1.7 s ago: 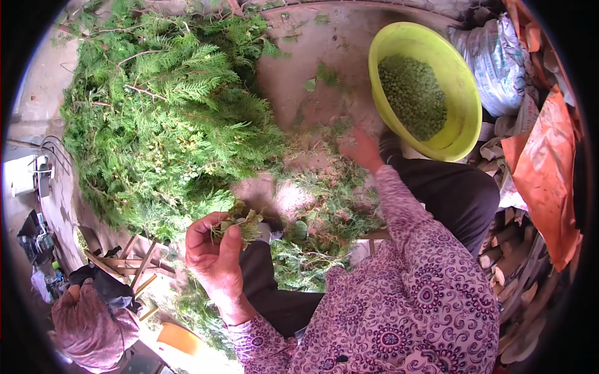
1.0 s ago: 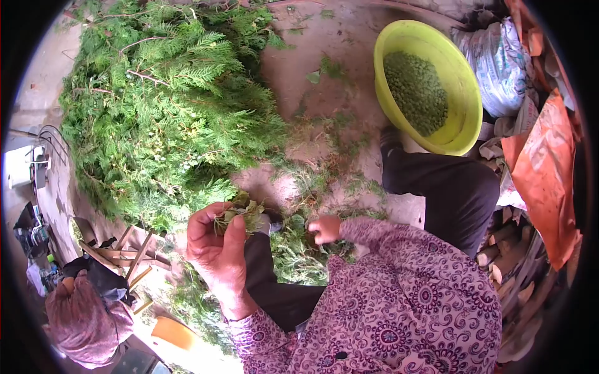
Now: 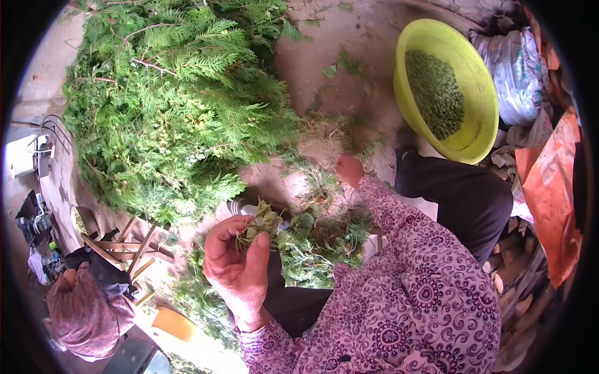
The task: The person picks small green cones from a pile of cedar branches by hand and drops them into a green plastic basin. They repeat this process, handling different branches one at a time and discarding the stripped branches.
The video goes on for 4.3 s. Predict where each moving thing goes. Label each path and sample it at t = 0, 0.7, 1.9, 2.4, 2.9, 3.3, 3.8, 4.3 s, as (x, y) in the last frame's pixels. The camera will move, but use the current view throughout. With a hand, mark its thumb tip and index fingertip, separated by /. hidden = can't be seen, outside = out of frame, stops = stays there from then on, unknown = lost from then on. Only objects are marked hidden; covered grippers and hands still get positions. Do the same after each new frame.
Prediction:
small cedar sprig with green cones: (260, 224) (251, 234) (338, 189) (360, 176) (365, 178) (352, 176) (345, 206) (360, 170)
left hand: (260, 238)/(239, 226) (253, 233)/(232, 222) (293, 155)/(316, 164) (349, 146)/(359, 153) (355, 148)/(360, 157) (323, 144)/(333, 157) (286, 146)/(304, 160) (357, 171)/(353, 167)
right hand: (338, 168)/(339, 168) (339, 232)/(333, 227) (469, 123)/(463, 115) (364, 175)/(374, 168) (377, 171)/(384, 162) (418, 150)/(399, 127) (386, 213)/(382, 210) (377, 173)/(370, 177)

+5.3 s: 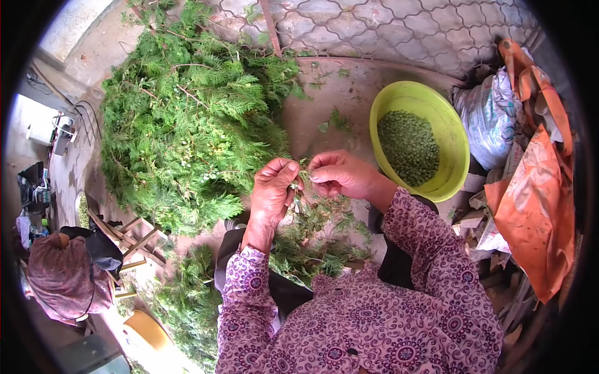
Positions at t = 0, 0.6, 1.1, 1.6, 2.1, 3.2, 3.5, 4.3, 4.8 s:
small cedar sprig with green cones: (300, 178) (304, 176) (307, 180) (297, 165) (303, 147) (309, 141) (308, 140) (308, 146) (303, 145)
left hand: (294, 162)/(296, 166) (298, 158)/(301, 162) (295, 156)/(299, 162) (260, 146)/(269, 148) (269, 145)/(277, 147) (302, 163)/(305, 159) (303, 161)/(305, 160) (308, 163)/(308, 162) (302, 166)/(301, 161)
right hand: (316, 175)/(312, 176) (306, 184)/(311, 175) (325, 172)/(323, 171) (376, 132)/(376, 122) (311, 155)/(301, 165) (320, 166)/(313, 163) (315, 165)/(315, 163) (314, 160)/(311, 150) (354, 122)/(351, 122)

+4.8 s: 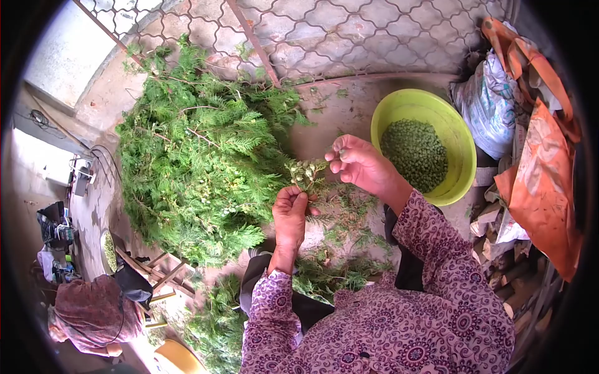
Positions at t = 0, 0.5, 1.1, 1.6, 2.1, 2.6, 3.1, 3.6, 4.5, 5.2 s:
small cedar sprig with green cones: (304, 175) (304, 172) (308, 175) (306, 180) (295, 180) (300, 180) (299, 181) (309, 183) (346, 188) (337, 186)
left hand: (305, 194)/(304, 189) (312, 198)/(308, 194) (314, 202)/(310, 198) (310, 196)/(311, 195) (297, 195)/(298, 199) (303, 194)/(304, 200) (303, 198)/(303, 204) (313, 197)/(311, 207) (341, 201)/(340, 207) (337, 199)/(342, 201)
right hand: (342, 149)/(340, 149) (316, 170)/(323, 182) (319, 183)/(317, 183) (321, 195)/(319, 194) (330, 170)/(326, 162) (314, 182)/(316, 177) (322, 170)/(319, 167) (325, 188)/(325, 181) (374, 160)/(366, 146) (347, 186)/(344, 180)

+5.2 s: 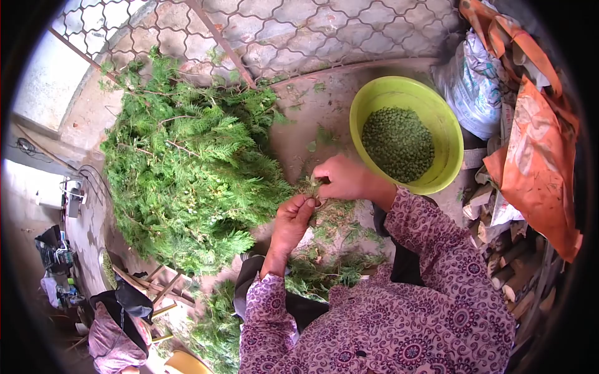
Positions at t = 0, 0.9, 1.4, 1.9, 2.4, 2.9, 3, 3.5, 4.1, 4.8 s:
small cedar sprig with green cones: (313, 188) (316, 194) (311, 195) (313, 195) (308, 195) (299, 196) (297, 196) (295, 200) (296, 204) (253, 226)
left hand: (314, 202)/(320, 203) (306, 204)/(311, 205) (301, 204)/(306, 204) (311, 210)/(314, 201) (309, 204)/(311, 204) (297, 210)/(299, 213) (299, 209)/(300, 213) (291, 212)/(288, 207) (296, 213)/(296, 214) (258, 233)/(261, 236)
right hand: (323, 187)/(320, 181) (325, 172)/(326, 169) (316, 180)/(315, 185) (315, 197)/(313, 194) (308, 190)/(304, 186) (305, 188)/(305, 190) (302, 198)/(304, 198) (311, 193)/(307, 196) (315, 200)/(315, 193) (421, 138)/(422, 134)

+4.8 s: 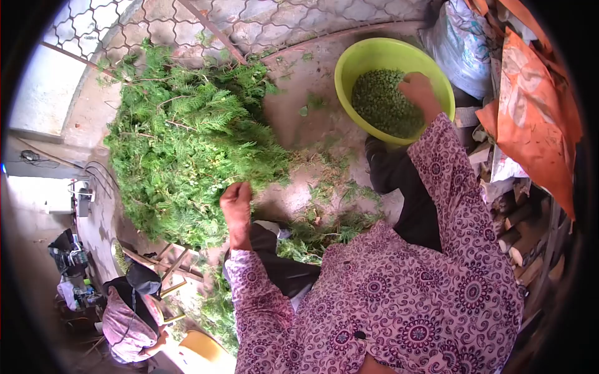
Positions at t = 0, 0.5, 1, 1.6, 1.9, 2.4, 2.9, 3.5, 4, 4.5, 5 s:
left hand: (247, 184)/(250, 187) (199, 302)/(199, 302) (238, 263)/(223, 256) (350, 253)/(348, 249) (347, 255)/(341, 247) (305, 334)/(300, 333) (321, 335)/(318, 336) (320, 333)/(317, 334) (324, 335)/(320, 336) stops
right hand: (402, 87)/(404, 84) (393, 100)/(395, 96) (381, 115)/(382, 111) (379, 127)/(379, 123) (366, 165)/(367, 160) (347, 243)/(347, 240) (351, 257)/(352, 244) (355, 248)/(353, 241) stops

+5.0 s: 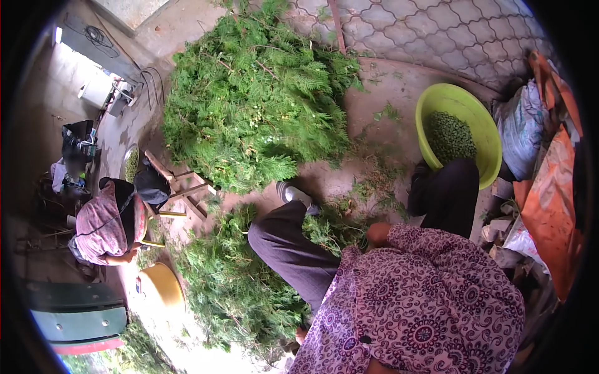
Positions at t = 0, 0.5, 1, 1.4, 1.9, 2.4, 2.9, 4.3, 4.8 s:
leafy cedar branch with a woody stem: (288, 101) (288, 101) (288, 101) (288, 101) (288, 101) (288, 101) (288, 101) (330, 150) (355, 185)
left hand: (302, 323)/(296, 323) (291, 319)/(284, 319) (273, 301)/(265, 306) (289, 161)/(277, 148) (322, 130)/(317, 123) (330, 153)/(326, 144) (267, 124)/(263, 122) (337, 165)/(335, 166) (364, 212)/(370, 208)
right hand: (371, 248)/(374, 240) (359, 248)/(365, 248) (366, 254)/(362, 255) (362, 261)/(358, 259) (362, 251)/(359, 249) (334, 214)/(339, 213) (409, 111)/(414, 109) (367, 104)/(372, 93) (339, 130)/(338, 108)

